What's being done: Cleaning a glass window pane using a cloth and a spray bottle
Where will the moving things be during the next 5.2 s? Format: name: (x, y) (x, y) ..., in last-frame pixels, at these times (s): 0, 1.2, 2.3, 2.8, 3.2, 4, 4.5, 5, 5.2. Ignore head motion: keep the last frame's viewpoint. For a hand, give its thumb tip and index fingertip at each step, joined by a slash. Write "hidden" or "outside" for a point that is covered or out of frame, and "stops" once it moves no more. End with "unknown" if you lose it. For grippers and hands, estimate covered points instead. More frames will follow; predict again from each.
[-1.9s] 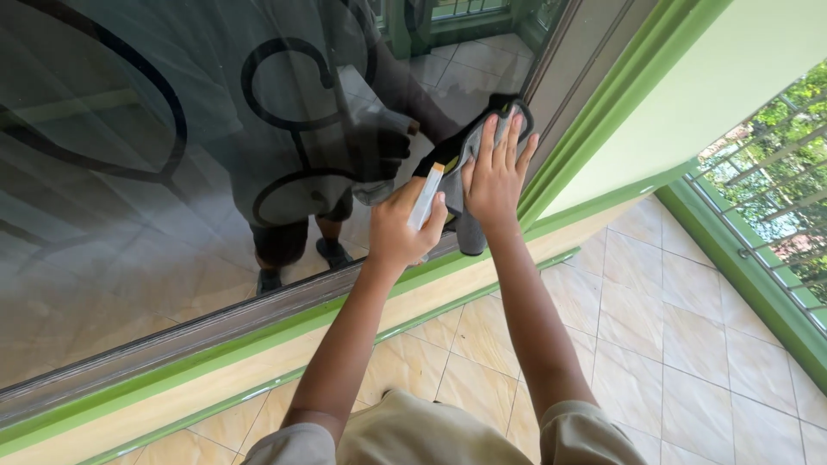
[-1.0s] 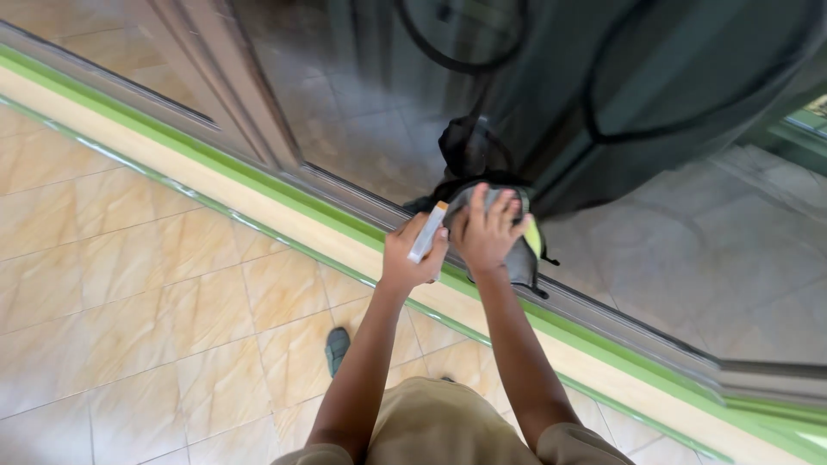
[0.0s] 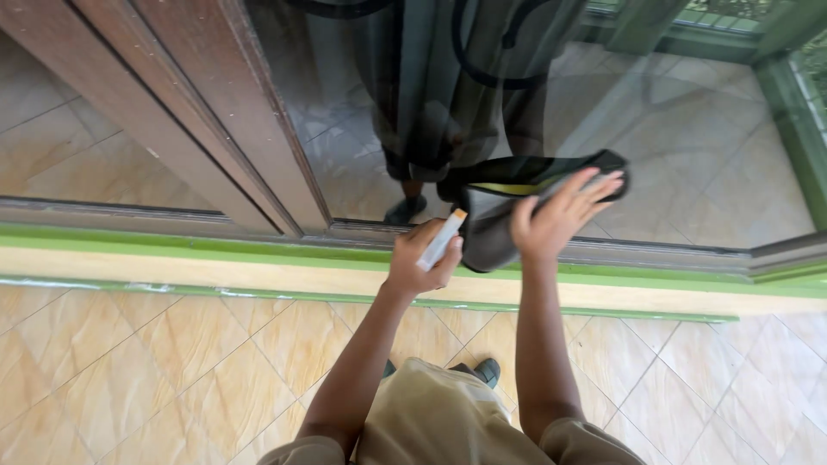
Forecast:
clear spray bottle with orange nozzle: (438, 247) (328, 232) (470, 218) (489, 231) (412, 216) (395, 209) (533, 235) (583, 261) (575, 259)
gray and yellow-green cloth: (523, 211) (373, 170) (522, 221) (570, 228) (491, 214) (429, 200) (563, 235) (620, 262) (617, 253)
left hand: (457, 240)/(456, 238) (344, 219)/(341, 224) (483, 213)/(481, 211) (501, 226)/(498, 222) (425, 206)/(424, 205) (410, 201)/(406, 201) (551, 232)/(546, 230) (596, 262)/(584, 255) (584, 265)/(576, 252)
right hand: (526, 193)/(583, 167) (349, 165)/(342, 128) (539, 219)/(563, 192) (565, 219)/(609, 203) (453, 209)/(471, 181) (410, 199)/(405, 183) (570, 238)/(608, 212) (638, 261)/(691, 247) (633, 258)/(691, 240)

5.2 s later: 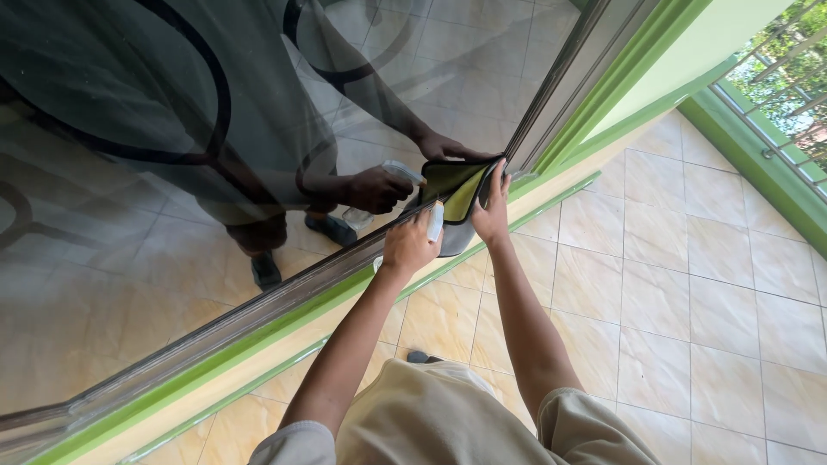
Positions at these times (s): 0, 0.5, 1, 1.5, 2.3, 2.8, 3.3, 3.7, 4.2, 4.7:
clear spray bottle with orange nozzle: (430, 229) (361, 275) (328, 292) (243, 344) (274, 305) (321, 265) (319, 264) (263, 313) (188, 366) (240, 284)
gray and yellow-green cloth: (459, 200) (394, 238) (411, 233) (296, 271) (340, 234) (398, 199) (396, 201) (343, 232) (224, 270) (333, 211)
left hand: (440, 229)/(427, 222) (371, 260)/(367, 257) (338, 277)/(336, 276) (252, 326)/(247, 325) (282, 291)/(279, 289) (331, 252)/(329, 251) (326, 250)/(324, 253) (268, 293)/(264, 291) (192, 343)/(191, 344) (249, 265)/(246, 264)
right hand: (473, 197)/(503, 155) (382, 258)/(397, 214) (375, 238)/(400, 195) (259, 312)/(217, 285) (352, 225)/(361, 185) (399, 195)/(437, 145) (384, 201)/(427, 159) (309, 246)/(311, 204) (195, 290)/(150, 271) (330, 208)/(332, 166)

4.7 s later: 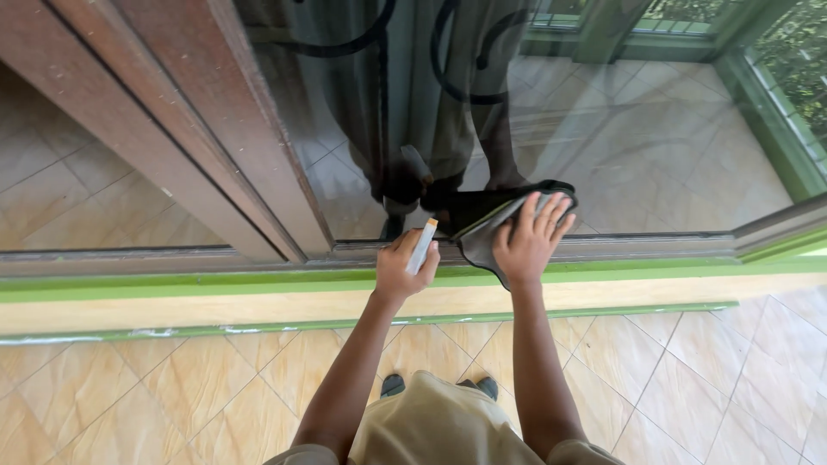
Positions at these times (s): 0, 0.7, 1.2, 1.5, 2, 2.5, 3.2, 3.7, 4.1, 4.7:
clear spray bottle with orange nozzle: (419, 253) (360, 256) (379, 239) (457, 224) (582, 231) (663, 245) (579, 279) (507, 276) (456, 266) (357, 279)
gray and yellow-green cloth: (507, 227) (413, 205) (433, 193) (537, 180) (661, 209) (717, 227) (671, 249) (612, 251) (515, 258) (429, 243)
left hand: (434, 241)/(431, 239) (376, 236)/(374, 239) (393, 221)/(395, 228) (475, 210)/(475, 217) (607, 226)/(602, 232) (687, 243)/(675, 249) (600, 276)/(593, 283) (526, 268)/(522, 276) (472, 253)/(472, 261) (370, 261)/(369, 269)
right hand: (504, 223)/(530, 190) (374, 205)/(373, 165) (399, 189)/(388, 155) (519, 170)/(542, 129) (672, 200)/(736, 165) (724, 222)/(804, 189) (683, 253)/(752, 225) (601, 250)/(674, 231) (479, 254)/(502, 219) (380, 243)/(378, 205)

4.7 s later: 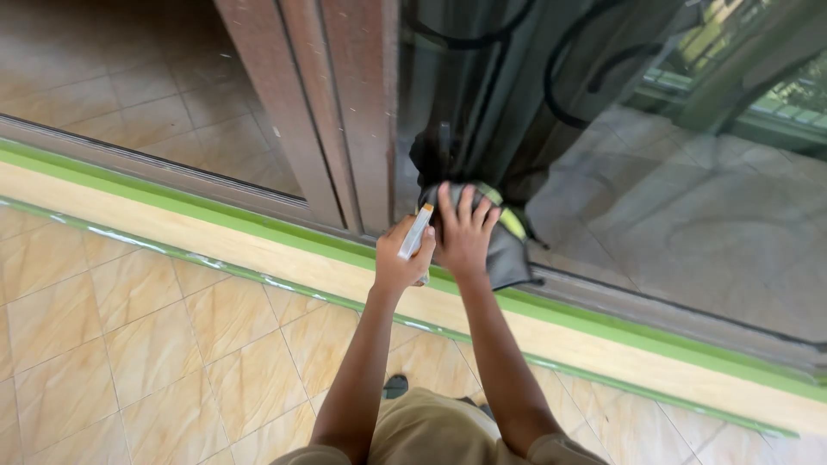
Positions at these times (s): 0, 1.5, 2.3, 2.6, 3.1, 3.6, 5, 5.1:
clear spray bottle with orange nozzle: (413, 239) (443, 262) (452, 293) (403, 301) (387, 293) (480, 306) (622, 298) (628, 294)
gray and yellow-green cloth: (485, 234) (521, 269) (560, 317) (504, 299) (443, 278) (549, 301) (688, 303) (678, 316)
left hand: (430, 226)/(426, 233) (459, 259)/(457, 252) (461, 291)/(456, 282) (411, 293)/(408, 289) (398, 285)/(394, 280) (493, 306)/(490, 302) (642, 294)/(623, 293) (649, 295)/(629, 292)
right hand: (440, 222)/(450, 185) (520, 278)/(559, 245) (534, 285)/(589, 285) (452, 283)/(495, 253) (415, 276)/(418, 241) (550, 310)/(607, 297) (665, 288)/(753, 277) (628, 293)/(699, 275)

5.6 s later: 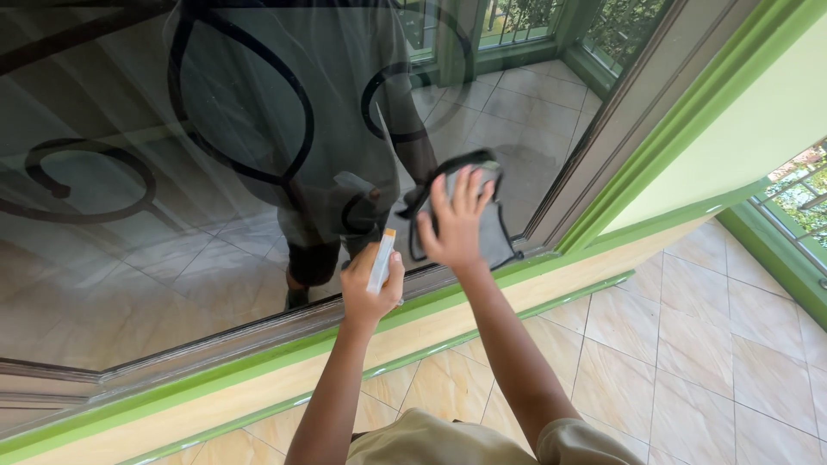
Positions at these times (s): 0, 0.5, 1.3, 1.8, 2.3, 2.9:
clear spray bottle with orange nozzle: (380, 267) (333, 289) (202, 340) (128, 389) (119, 377) (150, 330)
gray and yellow-green cloth: (465, 213) (452, 203) (279, 250) (187, 256) (257, 299) (282, 302)
left hand: (394, 253)/(395, 259) (347, 271)/(353, 274) (213, 321)/(215, 322) (140, 367)/(146, 369) (129, 357)/(136, 362) (163, 314)/(176, 322)
right hand: (420, 217)/(436, 180) (423, 194)/(447, 156) (233, 249)/(221, 210) (127, 247)/(97, 197) (221, 296)/(186, 285) (264, 295)/(256, 268)

